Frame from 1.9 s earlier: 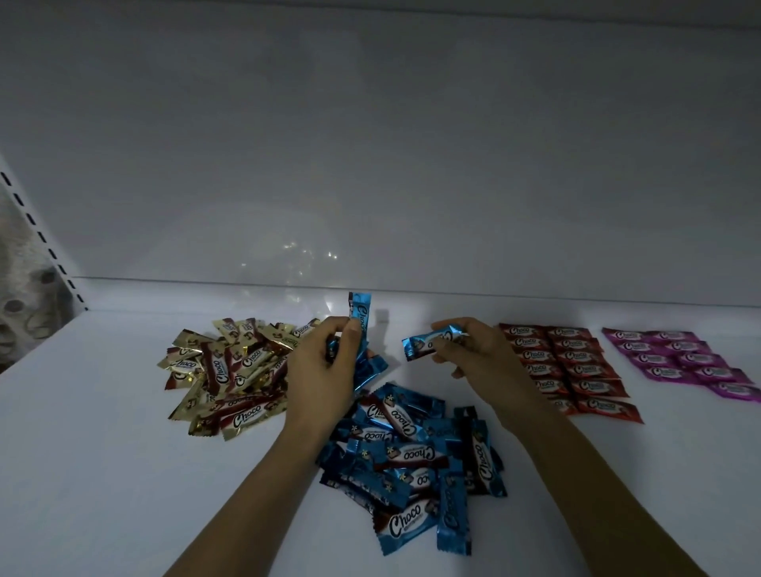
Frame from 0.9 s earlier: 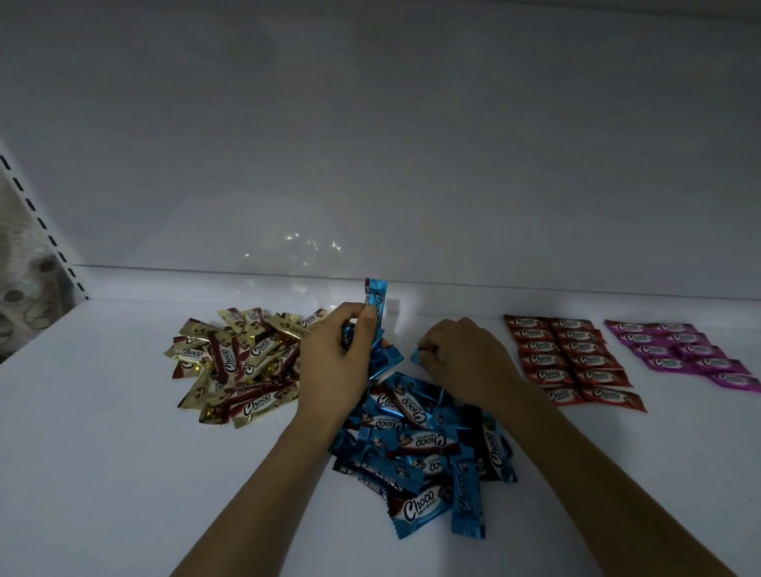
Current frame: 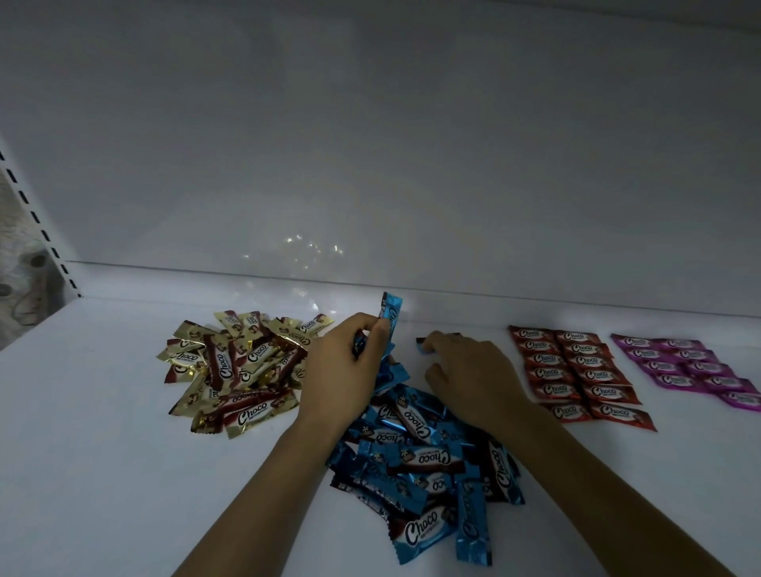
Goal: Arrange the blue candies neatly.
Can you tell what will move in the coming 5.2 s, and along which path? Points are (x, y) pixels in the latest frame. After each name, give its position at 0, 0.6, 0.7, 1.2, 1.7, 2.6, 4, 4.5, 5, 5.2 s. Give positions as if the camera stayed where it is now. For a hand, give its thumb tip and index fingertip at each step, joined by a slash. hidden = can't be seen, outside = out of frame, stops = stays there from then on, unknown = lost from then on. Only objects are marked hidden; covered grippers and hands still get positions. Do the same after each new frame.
blue Choco candy: (428, 341) (469, 326) stops
blue Choco candy: (389, 314) (407, 323) (407, 319) (425, 310) (413, 321) (438, 368) (423, 326) stops
blue Choco candy: hidden hidden hidden hidden hidden hidden hidden (385, 341) (467, 316) (430, 321)
handful of blue Choco candies: (380, 365) (384, 357) (386, 359) (374, 352) (379, 363) (374, 358) (372, 350) (365, 349) (374, 352) (389, 363)
left hand: (383, 316)/(392, 331) (402, 329)/(403, 356) (402, 326)/(407, 350) (386, 310)/(399, 322) (388, 322)/(403, 343) (384, 316)/(387, 330) (367, 302)/(385, 321) (369, 312)/(381, 318) (383, 321)/(394, 328) (410, 332)/(421, 339)
right hand: (428, 356)/(419, 336) (452, 346)/(446, 324) (443, 330)/(442, 324) (445, 309)/(433, 306) (425, 333)/(426, 320) (429, 363)/(429, 368) (435, 344)/(419, 340) (384, 345)/(392, 362) (457, 323)/(458, 316) (452, 336)/(427, 323)

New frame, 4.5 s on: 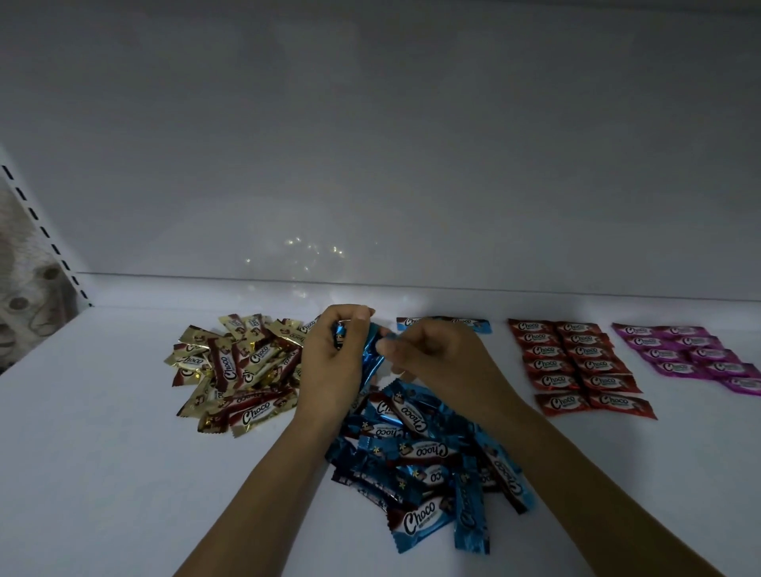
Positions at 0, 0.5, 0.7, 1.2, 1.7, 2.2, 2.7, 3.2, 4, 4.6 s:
blue Choco candy: (378, 339) (458, 311) (421, 318) (433, 338) (462, 351) (449, 340) (471, 336) (480, 336) stops
blue Choco candy: hidden hidden hidden hidden hidden hidden hidden (389, 351) (434, 327) (424, 335)
handful of blue Choco candies: (361, 347) (370, 350) (384, 360) (376, 356) (360, 349) (364, 352) (367, 352) (382, 363) (380, 364) (366, 358)
left hand: (364, 311)/(376, 316) (378, 320)/(389, 326) (403, 329)/(415, 336) (405, 347)/(412, 350) (376, 324)/(378, 331) (379, 328)/(383, 335) (380, 322)/(385, 335) (376, 311)/(404, 338) (408, 336)/(414, 354) (349, 319)/(355, 292)
right hand: (378, 343)/(388, 360) (450, 318)/(451, 312) (444, 331)/(421, 320) (444, 322)/(447, 297) (470, 339)/(459, 332) (430, 352)/(432, 356) (437, 351)/(446, 344) (392, 359)/(383, 346) (453, 322)/(442, 329) (472, 345)/(467, 330)

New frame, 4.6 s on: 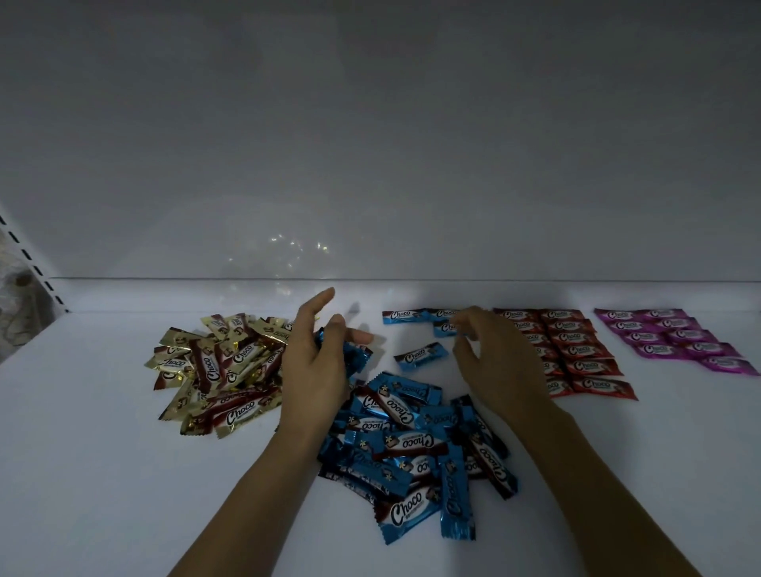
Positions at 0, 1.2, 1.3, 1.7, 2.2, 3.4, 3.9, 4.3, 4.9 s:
blue Choco candy: hidden (369, 348) (377, 350) (381, 346) (397, 326) (453, 355) (449, 342) hidden hidden
blue Choco candy: hidden hidden hidden hidden hidden (386, 347) (392, 346) (398, 358) (419, 351)
left hand: (332, 314)/(337, 287) (334, 309)/(362, 317) (342, 307)/(371, 318) (348, 311)/(377, 309) (380, 327)/(383, 298) (396, 349)/(403, 326) (409, 351)/(399, 321) (394, 334)/(405, 320) (381, 330)/(384, 319)
right hand: (456, 335)/(451, 320) (420, 326)/(416, 335) (417, 325)/(405, 354) (401, 349)/(400, 346) (415, 333)/(427, 317) (462, 342)/(448, 334) (452, 360)/(437, 344) (418, 348)/(410, 346) (426, 339)/(421, 335)

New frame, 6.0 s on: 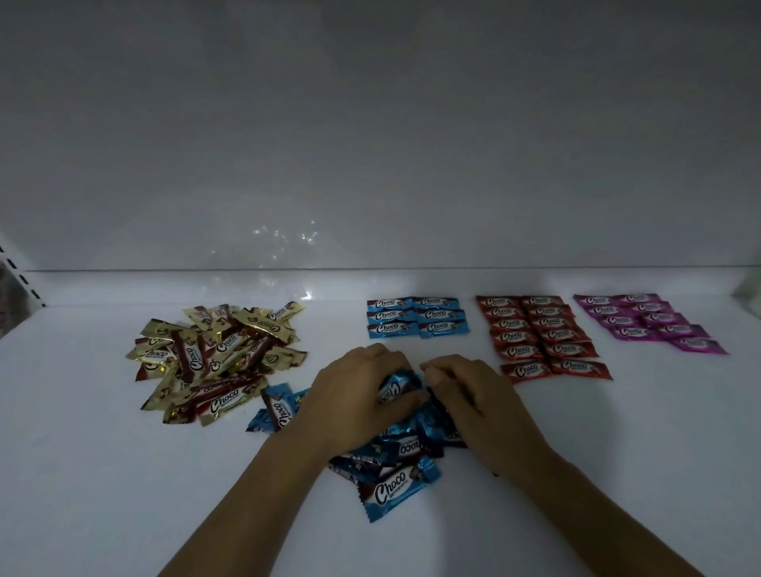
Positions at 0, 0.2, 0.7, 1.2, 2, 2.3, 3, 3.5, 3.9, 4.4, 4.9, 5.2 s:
blue Choco candy: hidden hidden hidden hidden (396, 360) (395, 360) (381, 374) (387, 360) (385, 350) (386, 345) (390, 343) (393, 342)
blue Choco candy: hidden hidden (377, 362) (369, 370) (349, 371) (346, 371) (344, 370) (350, 373) (353, 373) (356, 374) (379, 333) (392, 304)
handful of blue Choco candies: (397, 387) (387, 370) (340, 332) (328, 321) (314, 319) (310, 319) (304, 317) (312, 321) (313, 319) (314, 318) (297, 314) (314, 317)
left hand: (429, 395)/(412, 382) (412, 373)/(404, 356) (358, 323)/(356, 321) (349, 306)/(348, 309) (331, 293)/(336, 309) (326, 296)/(333, 310) (319, 294)/(327, 307) (331, 297)/(334, 311) (331, 296)/(334, 310) (334, 297)/(337, 308) (317, 291)/(320, 306) (337, 292)/(342, 316)
right hand: (429, 372)/(419, 375) (398, 406)/(398, 380) (401, 423)/(399, 368) (382, 407)/(385, 373) (430, 356)/(415, 351) (420, 355)/(404, 344) (374, 365)/(373, 368) (387, 359)/(379, 349) (392, 360)/(374, 345) (390, 355)/(377, 351) (387, 328)/(382, 333) (409, 308)/(402, 310)

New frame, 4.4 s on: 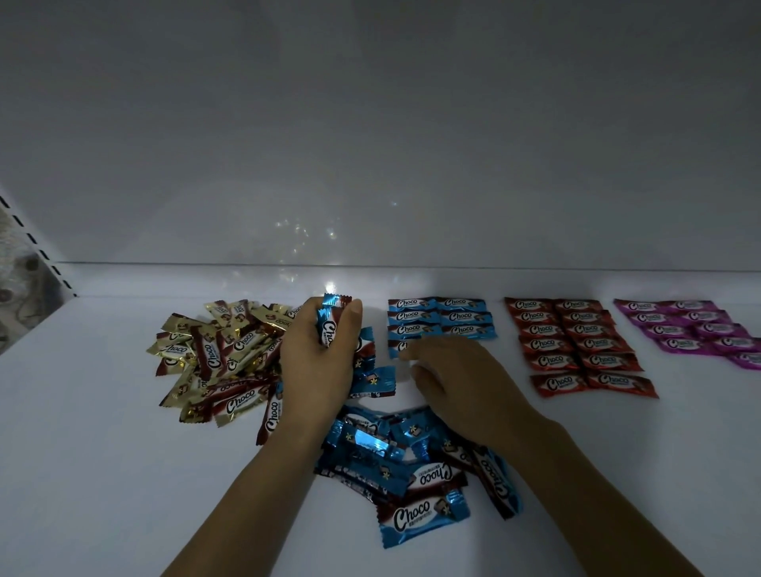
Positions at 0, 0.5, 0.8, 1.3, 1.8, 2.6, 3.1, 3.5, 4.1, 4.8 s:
blue Choco candy: (373, 382) (399, 339) (415, 309) (423, 315) (398, 301) (468, 343) (462, 345) (454, 347) hidden hidden
blue Choco candy: hidden hidden hidden hidden hidden hidden hidden hidden (382, 355) (418, 373)
handful of blue Choco candies: (332, 321) (314, 316) (332, 320) (371, 337) (352, 328) (347, 325) (342, 321) (342, 321) (334, 320) (328, 316)
left hand: (352, 299)/(356, 311) (335, 292)/(338, 308) (355, 295)/(361, 320) (420, 332)/(415, 309) (390, 319)/(390, 299) (367, 312)/(365, 325) (363, 308)/(365, 318) (368, 306)/(364, 320) (363, 299)/(359, 312) (352, 294)/(352, 310)
right hand: (410, 361)/(397, 355) (408, 335)/(403, 339) (433, 314)/(425, 316) (402, 344)/(395, 346) (398, 338)/(405, 332) (495, 316)/(472, 314) (482, 316)/(485, 308) (452, 333)/(444, 335) (398, 347)/(395, 348) (441, 340)/(436, 333)

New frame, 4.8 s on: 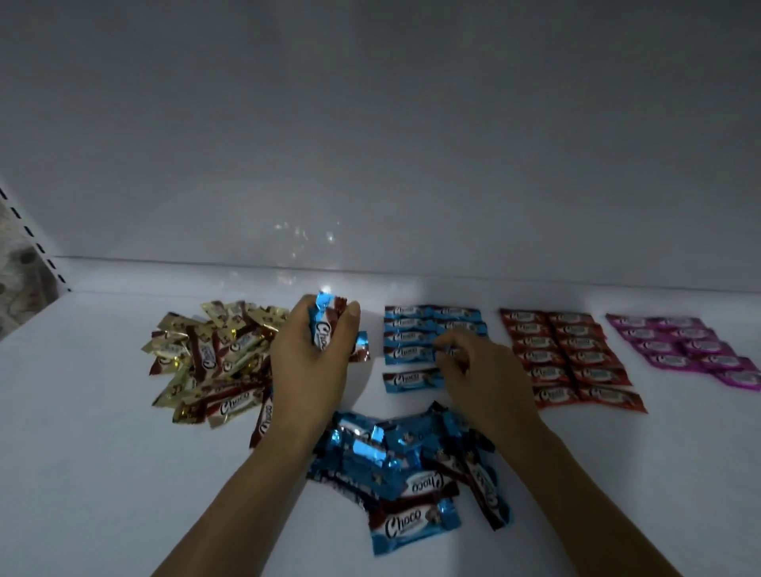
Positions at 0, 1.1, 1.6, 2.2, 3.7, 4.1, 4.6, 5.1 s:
blue Choco candy: (359, 347) (365, 351) (378, 346) (421, 329) hidden hidden hidden hidden
blue Choco candy: hidden hidden hidden hidden hidden (416, 361) (414, 356) (420, 346)
handful of blue Choco candies: (327, 321) (333, 325) (345, 324) (357, 332) (367, 329) (395, 354) (372, 331) (353, 314)
left hand: (351, 301)/(351, 316) (361, 307)/(355, 326) (373, 311)/(371, 318) (391, 323)/(388, 331) (377, 333)/(385, 325) (427, 375)/(412, 345) (391, 340)/(396, 323) (367, 312)/(373, 329)
right hand: (437, 349)/(432, 341) (431, 361)/(430, 365) (414, 340)/(411, 341) (443, 323)/(437, 327) (418, 357)/(443, 377) (419, 340)/(415, 348) (431, 336)/(430, 320) (423, 348)/(414, 330)

